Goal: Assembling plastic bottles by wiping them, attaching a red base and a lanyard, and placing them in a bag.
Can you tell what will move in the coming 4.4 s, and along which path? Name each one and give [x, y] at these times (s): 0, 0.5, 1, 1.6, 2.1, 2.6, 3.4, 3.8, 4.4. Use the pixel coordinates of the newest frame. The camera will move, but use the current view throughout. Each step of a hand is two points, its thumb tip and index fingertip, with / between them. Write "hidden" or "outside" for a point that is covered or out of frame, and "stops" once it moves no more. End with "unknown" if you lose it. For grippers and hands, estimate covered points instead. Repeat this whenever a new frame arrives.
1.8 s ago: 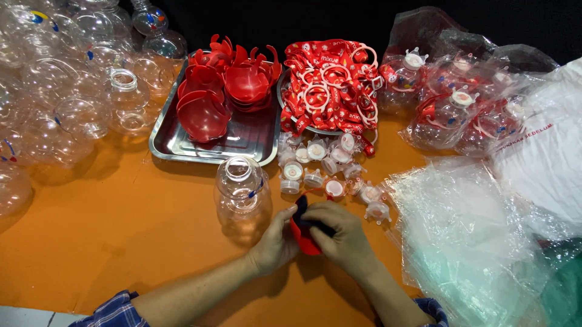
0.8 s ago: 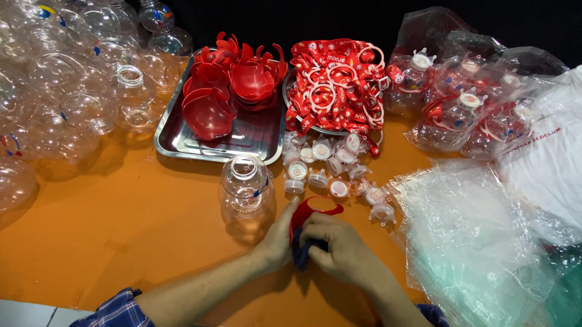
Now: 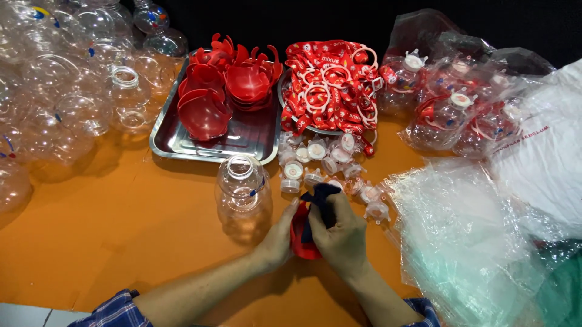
dark blue cloth: [319, 205] [324, 200] [307, 223] [306, 221] [326, 201] [313, 214] [307, 227] [308, 214] [306, 228]
left hand: [297, 200]/[324, 204] [292, 198]/[318, 202] [294, 197]/[315, 207] [293, 199]/[315, 215] [299, 200]/[324, 204] [296, 200]/[320, 207] [292, 199]/[314, 215] [295, 203]/[317, 205] [293, 202]/[319, 210]
right hand: [314, 207]/[323, 209] [328, 214]/[325, 203] [309, 234]/[305, 219] [303, 230]/[299, 213] [321, 205]/[323, 199] [324, 225]/[324, 206] [321, 234]/[319, 225] [308, 225]/[308, 215] [309, 245]/[306, 238]

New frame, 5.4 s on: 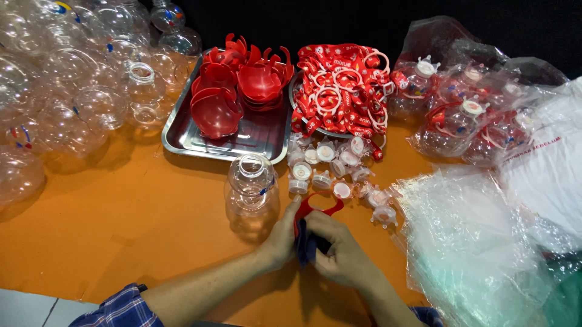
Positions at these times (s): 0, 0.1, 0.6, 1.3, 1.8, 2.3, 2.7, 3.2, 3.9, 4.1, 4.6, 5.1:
red plastic bottle base: [307, 218] [308, 221] [314, 224] [314, 227] [308, 233] [308, 224] [307, 222] [309, 226] [307, 232] [314, 234] [307, 233] [308, 225]
dark blue cloth: [308, 243] [308, 234] [318, 226] [334, 203] [312, 219] [312, 232] [313, 229] [314, 239] [310, 222] [318, 214] [313, 221] [312, 231]
left hand: [298, 197]/[318, 206] [299, 196]/[308, 213] [298, 193]/[324, 197] [299, 194]/[321, 197] [301, 198]/[324, 201] [300, 197]/[323, 206] [301, 196]/[325, 209] [304, 197]/[329, 207] [299, 198]/[318, 200] [303, 197]/[326, 211] stops
right hand: [307, 242]/[305, 245] [310, 244]/[311, 243] [334, 227]/[327, 215] [337, 213]/[339, 207] [315, 229]/[303, 213] [313, 241]/[303, 227] [312, 240]/[300, 225] [323, 238]/[316, 234] [313, 232]/[300, 216] [328, 225]/[326, 205] [312, 232]/[308, 211] [321, 241]/[314, 218]

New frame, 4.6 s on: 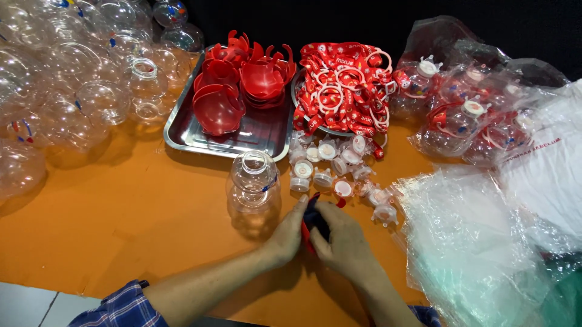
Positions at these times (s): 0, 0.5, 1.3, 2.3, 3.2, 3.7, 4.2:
red plastic bottle base: [309, 232] [310, 224] [331, 204] [320, 233] [317, 225] [324, 221] [326, 249]
dark blue cloth: [315, 220] [314, 230] [361, 197] [331, 209] [324, 205] [338, 202] [330, 217]
left hand: [305, 196]/[327, 209] [305, 196]/[326, 209] [312, 200]/[331, 202] [325, 228]/[329, 243] [319, 226]/[334, 216] [320, 238]/[342, 216] [311, 246]/[320, 257]
right hand: [314, 231]/[311, 210] [322, 240]/[316, 216] [346, 207]/[347, 214] [331, 216]/[324, 199] [330, 217]/[328, 192] [343, 211]/[335, 192] [332, 217]/[333, 237]

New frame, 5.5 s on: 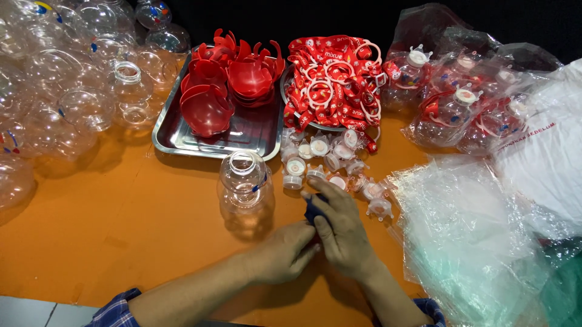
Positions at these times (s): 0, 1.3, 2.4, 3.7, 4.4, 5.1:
red plastic bottle base: hidden [321, 222] [307, 213] [321, 217] [292, 233] [274, 224]
dark blue cloth: [315, 209] [351, 215] [349, 228] [356, 248] stops
clear snowman-shaped bottle: [245, 188] [245, 188] [245, 188] [245, 188] [252, 182] [257, 185]
left hand: [317, 247]/[314, 244] [336, 254]/[303, 183] [328, 246]/[318, 209] [239, 178]/[225, 127] [267, 190]/[252, 156] [267, 203]/[253, 154]
right hand: [317, 218]/[304, 192] [353, 192]/[345, 202] [340, 210]/[337, 218] [350, 213]/[340, 209] [315, 224]/[308, 228] [293, 212]/[285, 214]

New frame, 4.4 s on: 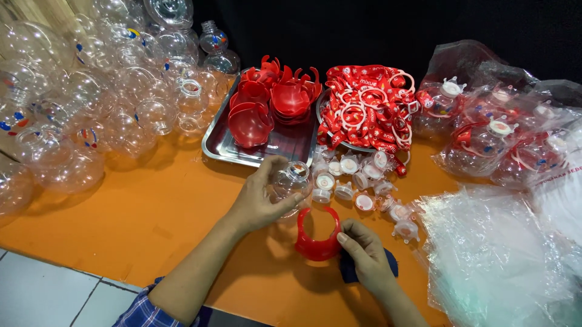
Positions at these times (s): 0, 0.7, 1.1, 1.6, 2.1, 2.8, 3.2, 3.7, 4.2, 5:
red plastic bottle base: [318, 241] [304, 234] [305, 235] [311, 216] [312, 220] [307, 210] [304, 209] stops
clear snowman-shaped bottle: [287, 188] [292, 193] [302, 205] [308, 199] [308, 209] [309, 215] [309, 211] [309, 207] [308, 199] [304, 208]
left hand: [300, 197]/[289, 166] [298, 209]/[289, 165] [297, 216]/[296, 173] [315, 221]/[294, 169] [305, 227]/[302, 185] [314, 234]/[307, 189] [313, 236]/[308, 186] [320, 239]/[311, 190] [318, 229]/[312, 193] [320, 226]/[310, 180]
right hand: [340, 235]/[334, 238] [320, 222]/[313, 223] [324, 219]/[319, 219] [328, 220]/[335, 198] [308, 238]/[329, 198] [305, 247]/[326, 194] [308, 237]/[329, 194] [304, 241]/[328, 197] [308, 238]/[334, 196] [309, 241]/[329, 199]

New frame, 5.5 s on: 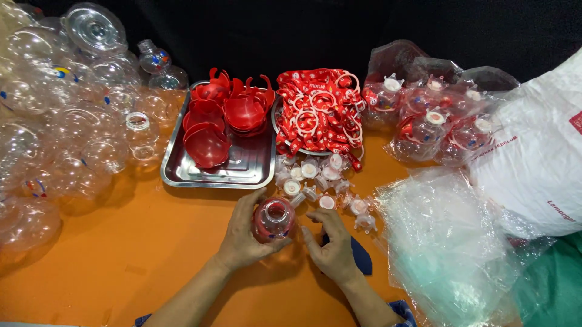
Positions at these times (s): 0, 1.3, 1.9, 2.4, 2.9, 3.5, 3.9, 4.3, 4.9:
red lanyard with pink ring: hidden hidden [337, 93] [390, 88] [383, 226] [338, 249] [301, 249] [306, 286] [281, 281]
left hand: [289, 241]/[265, 190] [317, 142]/[316, 133] [314, 153]/[312, 138] [370, 110]/[358, 72] [375, 215]/[376, 189] [312, 262]/[322, 251] [186, 250]/[200, 248] outside/[221, 326] [241, 287]/[260, 245]
right hand: [303, 228]/[308, 216] [327, 115]/[331, 100] [335, 95]/[338, 86] [395, 41]/[404, 46] [400, 186]/[392, 151] [407, 218]/[401, 232] [443, 213]/[436, 234] [412, 229]/[408, 248] [315, 282]/[309, 294]

